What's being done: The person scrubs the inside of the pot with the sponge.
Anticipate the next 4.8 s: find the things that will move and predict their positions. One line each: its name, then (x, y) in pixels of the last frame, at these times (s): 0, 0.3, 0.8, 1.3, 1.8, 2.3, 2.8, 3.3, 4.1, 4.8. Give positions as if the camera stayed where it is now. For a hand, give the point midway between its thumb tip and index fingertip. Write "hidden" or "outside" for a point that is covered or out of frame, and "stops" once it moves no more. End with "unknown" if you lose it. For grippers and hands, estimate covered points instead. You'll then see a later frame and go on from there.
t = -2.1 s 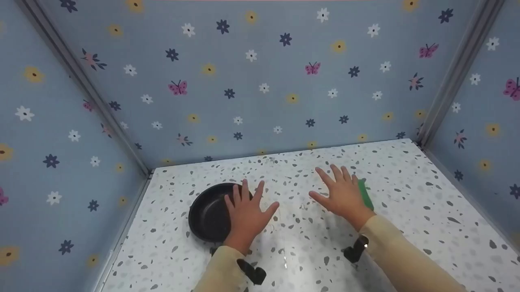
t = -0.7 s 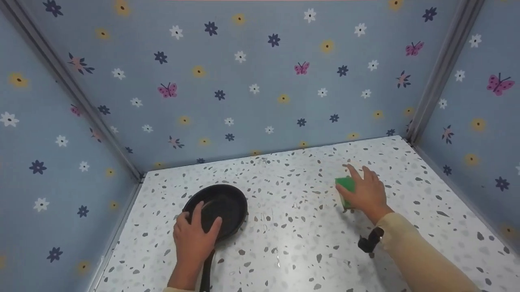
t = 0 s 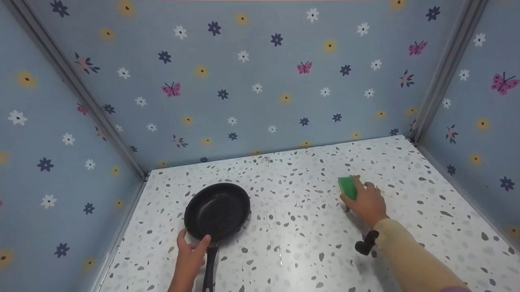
black frying pan: (217, 213) (217, 213) (219, 211) (219, 211) (223, 208) (243, 198) (262, 194) (284, 195) (299, 201) (297, 201)
green and yellow sponge: (349, 190) (350, 189) (351, 187) (351, 187) (349, 186) (344, 180) (340, 175) (328, 172) (314, 178) (307, 182)
left hand: (190, 227) (202, 241) (210, 249) (211, 250) (217, 245) (231, 235) (247, 228) (263, 227) (276, 231) (267, 232)
right hand: (342, 181) (342, 184) (343, 185) (343, 186) (342, 184) (337, 176) (333, 171) (324, 169) (310, 175) (304, 180)

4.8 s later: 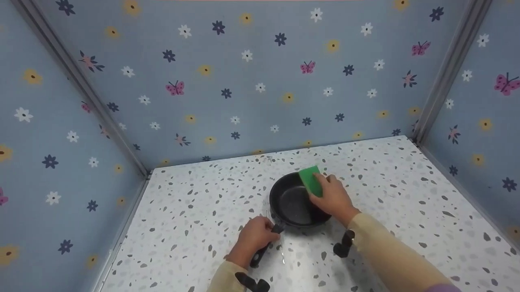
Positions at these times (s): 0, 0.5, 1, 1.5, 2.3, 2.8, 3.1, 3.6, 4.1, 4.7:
green and yellow sponge: (311, 181) (297, 192) (288, 205) (285, 204) (286, 192) (291, 188) (298, 186) (304, 184) (292, 186) (303, 183)
right hand: (306, 179) (293, 192) (284, 207) (282, 205) (280, 192) (284, 188) (290, 186) (296, 185) (286, 186) (295, 183)

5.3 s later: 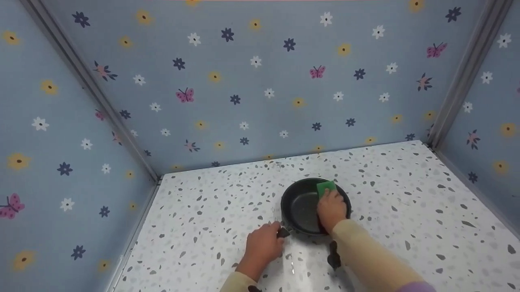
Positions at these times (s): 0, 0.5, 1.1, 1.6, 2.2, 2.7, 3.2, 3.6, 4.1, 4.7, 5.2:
green and yellow sponge: (327, 191) (332, 195) (326, 194) (315, 195) (305, 200) (299, 206) (298, 212) (300, 218) (305, 222) (305, 224) (293, 216)
right hand: (321, 193) (327, 203) (318, 196) (308, 196) (298, 201) (293, 207) (291, 215) (297, 220) (305, 223) (305, 223) (289, 216)

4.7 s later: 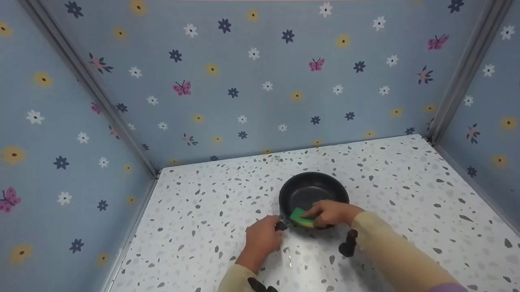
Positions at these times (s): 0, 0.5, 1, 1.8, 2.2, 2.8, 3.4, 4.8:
green and yellow sponge: (302, 217) (290, 210) (288, 198) (290, 193) (288, 201) (295, 210) (306, 215) (330, 198)
right hand: (303, 217) (286, 210) (281, 198) (283, 201) (285, 205) (294, 216) (304, 214) (331, 197)

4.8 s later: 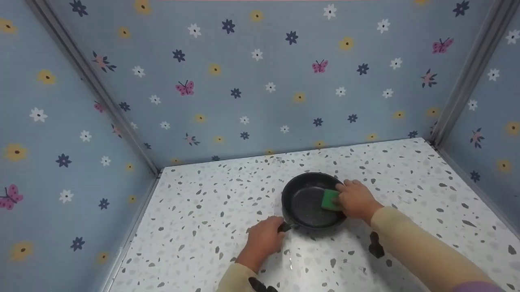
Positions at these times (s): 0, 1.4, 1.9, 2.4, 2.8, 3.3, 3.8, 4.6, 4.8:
green and yellow sponge: (331, 200) (325, 191) (327, 196) (327, 202) (325, 208) (320, 212) (313, 215) (300, 209) (298, 206)
right hand: (333, 200) (330, 192) (331, 196) (330, 206) (325, 212) (320, 218) (312, 222) (294, 214) (293, 212)

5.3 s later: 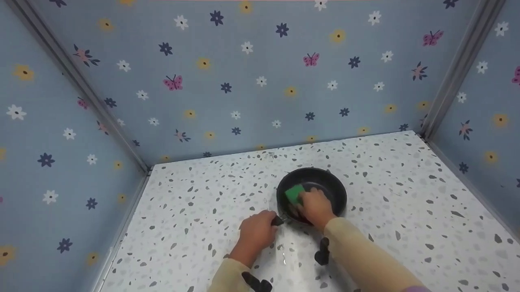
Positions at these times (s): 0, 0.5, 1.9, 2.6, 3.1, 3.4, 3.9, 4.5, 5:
green and yellow sponge: (296, 195) (310, 189) (307, 202) (291, 201) (287, 196) (291, 194) (297, 183) (312, 176) (327, 167)
right hand: (292, 201) (307, 193) (305, 201) (286, 199) (282, 195) (286, 191) (293, 182) (307, 173) (321, 164)

